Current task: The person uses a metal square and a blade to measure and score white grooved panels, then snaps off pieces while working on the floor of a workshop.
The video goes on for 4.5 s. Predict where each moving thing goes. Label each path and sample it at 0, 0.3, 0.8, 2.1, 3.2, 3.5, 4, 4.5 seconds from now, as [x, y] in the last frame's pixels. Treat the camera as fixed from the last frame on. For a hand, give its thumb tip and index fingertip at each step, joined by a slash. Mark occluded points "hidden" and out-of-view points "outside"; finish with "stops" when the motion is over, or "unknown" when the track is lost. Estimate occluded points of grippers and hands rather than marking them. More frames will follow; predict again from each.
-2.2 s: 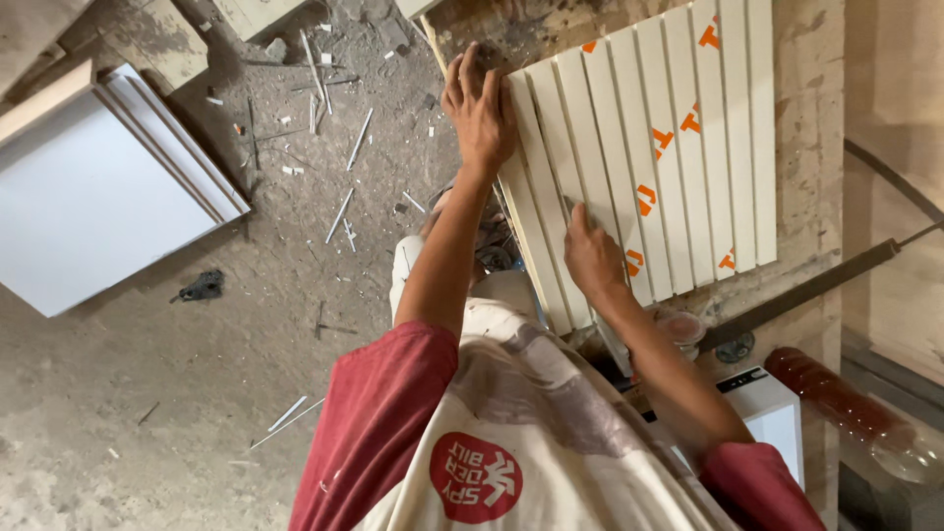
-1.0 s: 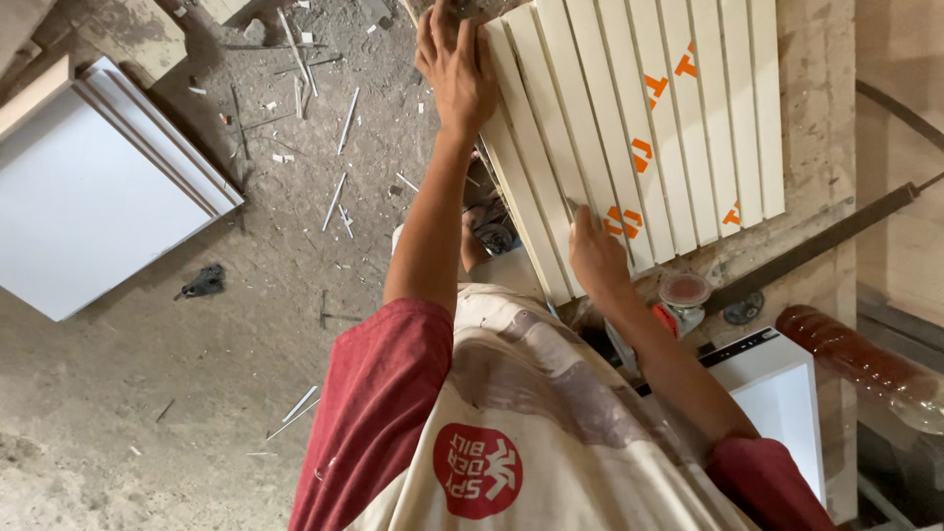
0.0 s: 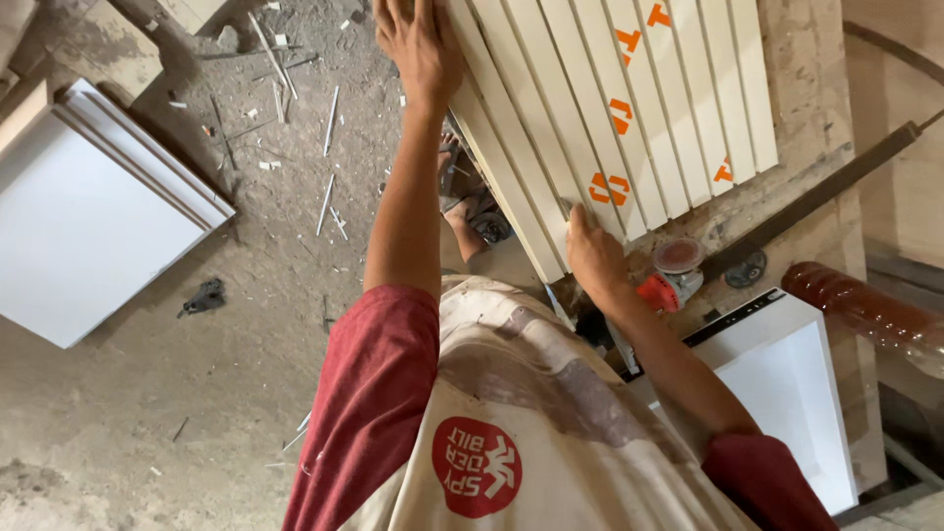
metal try square: [619, 342] [620, 352] [632, 372] [649, 288] [520, 136] [513, 118] [521, 104] [532, 76]
left hand: [435, 4]/outside outside outside [555, 229]/[599, 196] [494, 31]/[505, 54] outside/[483, 20] outside/[491, 50] outside/[487, 35]
right hand: [571, 230]/[578, 209] [579, 241]/[584, 221] [587, 262]/[594, 245] [653, 282]/[661, 266] [539, 17]/[559, 12] [466, 4]/[473, 18] outside/[459, 19] [471, 26]/[487, 21]

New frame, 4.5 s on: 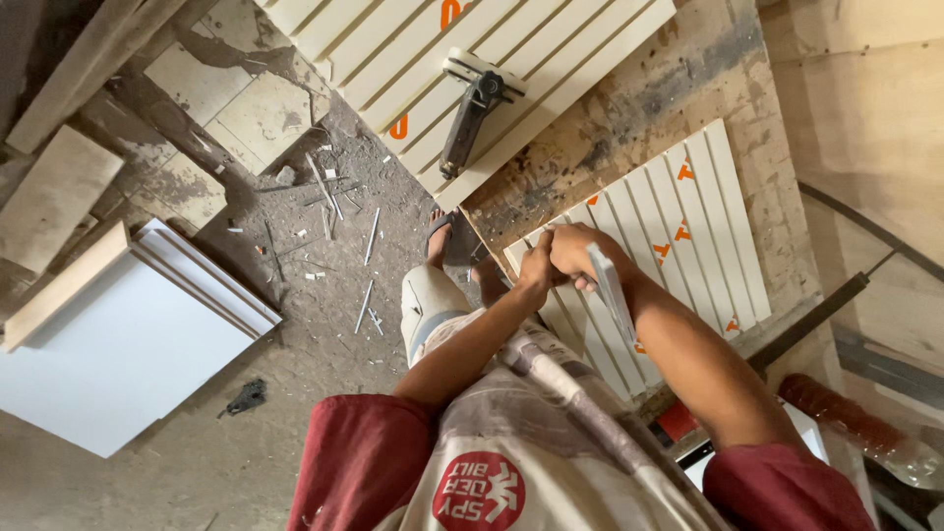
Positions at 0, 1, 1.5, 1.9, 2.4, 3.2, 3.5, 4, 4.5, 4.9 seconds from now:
metal try square: [608, 288] [631, 333] [718, 370] [737, 313] [651, 325] [676, 328] [674, 317] stops
left hand: [555, 224]/[566, 248] [558, 234]/[566, 262] [552, 225]/[552, 211] [527, 182]/[521, 188] [567, 261]/[583, 224] [571, 244]/[571, 232] [575, 248]/[603, 217] [580, 245]/[604, 208] [581, 243]/[604, 209] [577, 246]/[602, 215]
right hand: [562, 255]/[565, 238] [578, 261]/[572, 286] [710, 278]/[713, 267] [662, 243]/[662, 229] [589, 240]/[588, 234] [606, 239]/[605, 235] [602, 235]/[601, 224] [600, 234]/[601, 224] [599, 237]/[599, 224] [594, 241]/[595, 224]

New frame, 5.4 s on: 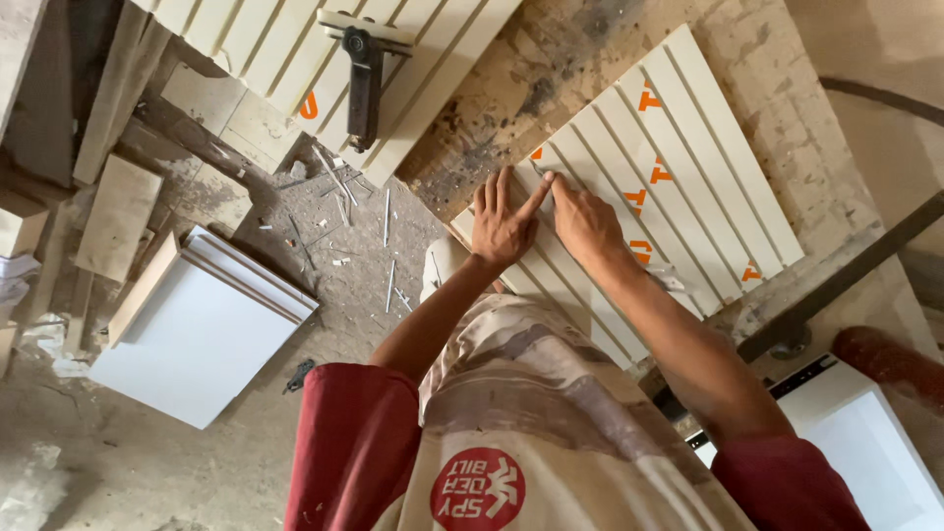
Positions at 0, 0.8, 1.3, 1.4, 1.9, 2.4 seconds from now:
metal try square: [652, 274] [664, 290] [670, 303] [674, 306] [679, 318] [689, 324]
left hand: [531, 212]/[550, 176] [530, 208]/[562, 187] [533, 215]/[570, 196] [545, 228]/[576, 204] [550, 237]/[582, 216] [557, 243]/[591, 224]
right hand: [560, 202]/[555, 182] [570, 215]/[563, 193] [577, 228]/[573, 208] [577, 229]/[573, 209] [584, 241]/[580, 221] [597, 250]/[590, 235]

